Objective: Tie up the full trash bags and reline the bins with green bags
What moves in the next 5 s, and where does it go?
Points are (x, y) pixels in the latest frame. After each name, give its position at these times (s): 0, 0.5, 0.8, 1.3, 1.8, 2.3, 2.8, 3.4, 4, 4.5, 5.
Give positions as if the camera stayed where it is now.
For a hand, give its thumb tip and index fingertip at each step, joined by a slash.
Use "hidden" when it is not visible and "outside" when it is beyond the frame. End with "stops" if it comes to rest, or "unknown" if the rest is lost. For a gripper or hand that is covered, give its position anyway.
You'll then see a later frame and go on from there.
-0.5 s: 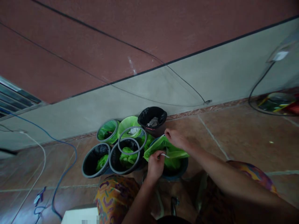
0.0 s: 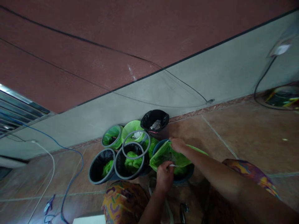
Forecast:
filled green drawstring trash bag: (172, 157) (174, 157) (176, 158) (175, 159) (172, 162) (170, 159) (172, 158) (178, 162) (174, 159) (174, 159) (172, 159)
left hand: (172, 165)/(176, 166) (170, 161)/(174, 163) (164, 156)/(168, 156) (163, 144)/(162, 139) (157, 140)/(159, 144) (151, 137)/(154, 142) (154, 134)/(156, 130) (173, 151)/(170, 144) (164, 148)/(167, 150) (166, 149)/(169, 152) (159, 150)/(162, 152)
right hand: (171, 144)/(170, 142) (164, 134)/(163, 135) (163, 134)/(161, 136) (160, 137)/(159, 139) (165, 145)/(166, 148) (169, 146)/(167, 140) (162, 142)/(161, 148) (160, 140)/(161, 146) (163, 137)/(165, 143) (162, 133)/(165, 137) (166, 128)/(172, 131)

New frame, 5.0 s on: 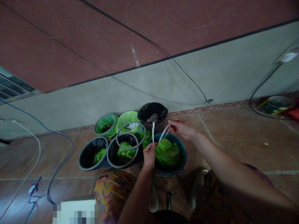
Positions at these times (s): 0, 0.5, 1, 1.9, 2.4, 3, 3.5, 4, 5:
left hand: (155, 143)/(157, 145) (148, 141)/(148, 143) (156, 138)/(159, 141) (162, 140)/(163, 144) (164, 149)/(166, 148) (157, 143)/(160, 142) (161, 145)/(163, 146) (161, 146)/(162, 148) (161, 143)/(160, 148)
right hand: (166, 122)/(171, 126) (167, 135)/(170, 131) (163, 138)/(169, 144) (161, 142)/(166, 145) (164, 126)/(160, 132) unknown

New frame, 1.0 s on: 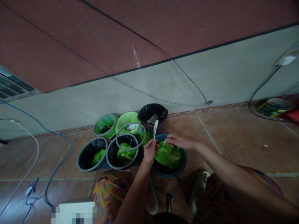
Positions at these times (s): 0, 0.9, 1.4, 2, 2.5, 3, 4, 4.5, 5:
left hand: (156, 139)/(159, 142) (162, 141)/(163, 145) (165, 150)/(166, 149) (157, 144)/(160, 143) (161, 146)/(163, 147) (161, 147)/(162, 149) (161, 144)/(160, 149) (161, 144)/(161, 150) (161, 149)/(161, 148)
right hand: (163, 139)/(169, 145) (161, 143)/(166, 147) (165, 127)/(160, 133) unknown

